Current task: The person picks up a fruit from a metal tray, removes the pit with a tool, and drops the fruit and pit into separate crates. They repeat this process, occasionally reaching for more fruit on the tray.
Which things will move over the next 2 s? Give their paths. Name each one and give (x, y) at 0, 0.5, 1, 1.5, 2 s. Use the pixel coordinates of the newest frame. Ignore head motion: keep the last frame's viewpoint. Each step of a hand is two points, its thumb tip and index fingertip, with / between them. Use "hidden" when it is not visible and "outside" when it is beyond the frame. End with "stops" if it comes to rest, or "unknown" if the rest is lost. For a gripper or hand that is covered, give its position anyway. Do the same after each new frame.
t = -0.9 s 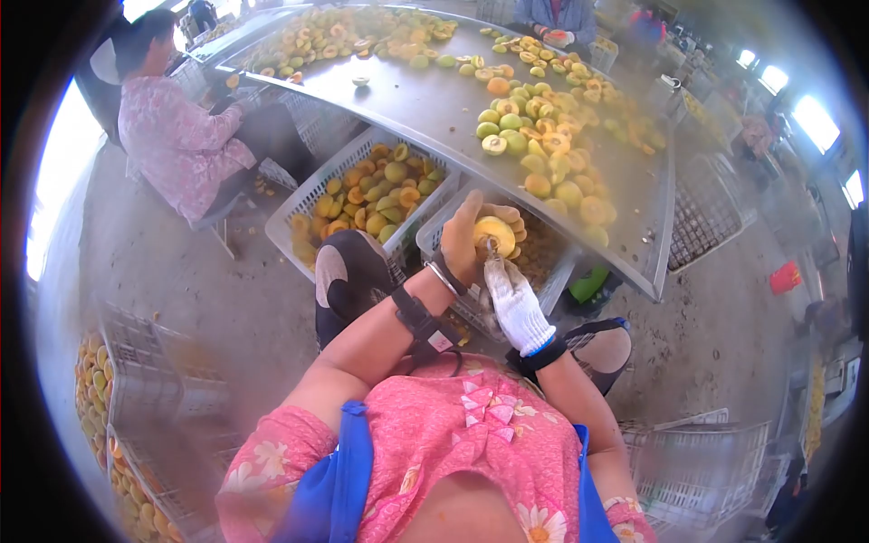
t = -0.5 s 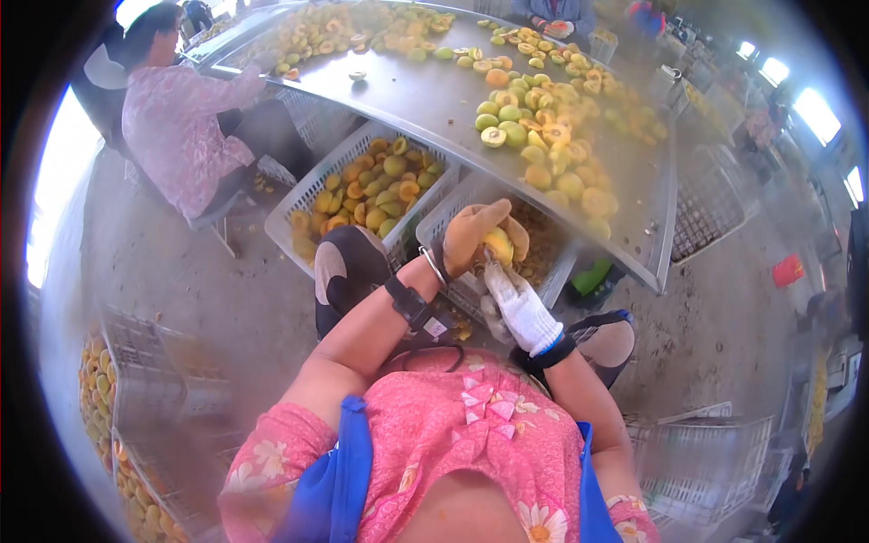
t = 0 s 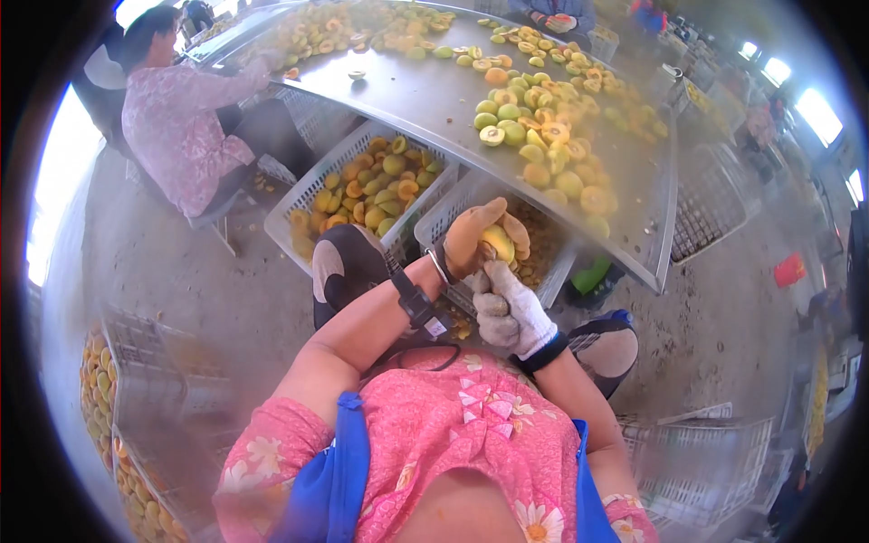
yellow peach half: (498, 244) (514, 239) (513, 212) hidden hidden
metal pitting tool: (487, 255) (502, 247) (551, 230) (543, 227) (536, 225)
left hand: (502, 200)/(516, 238) (525, 204)/(530, 237) (492, 180)/(522, 188) (448, 128)/(443, 120) (509, 144)/(497, 133)
right hand: (496, 263)/(486, 287) (507, 254)/(496, 274) (562, 236)/(549, 245) (553, 230)/(534, 234) (545, 228)/(525, 237)

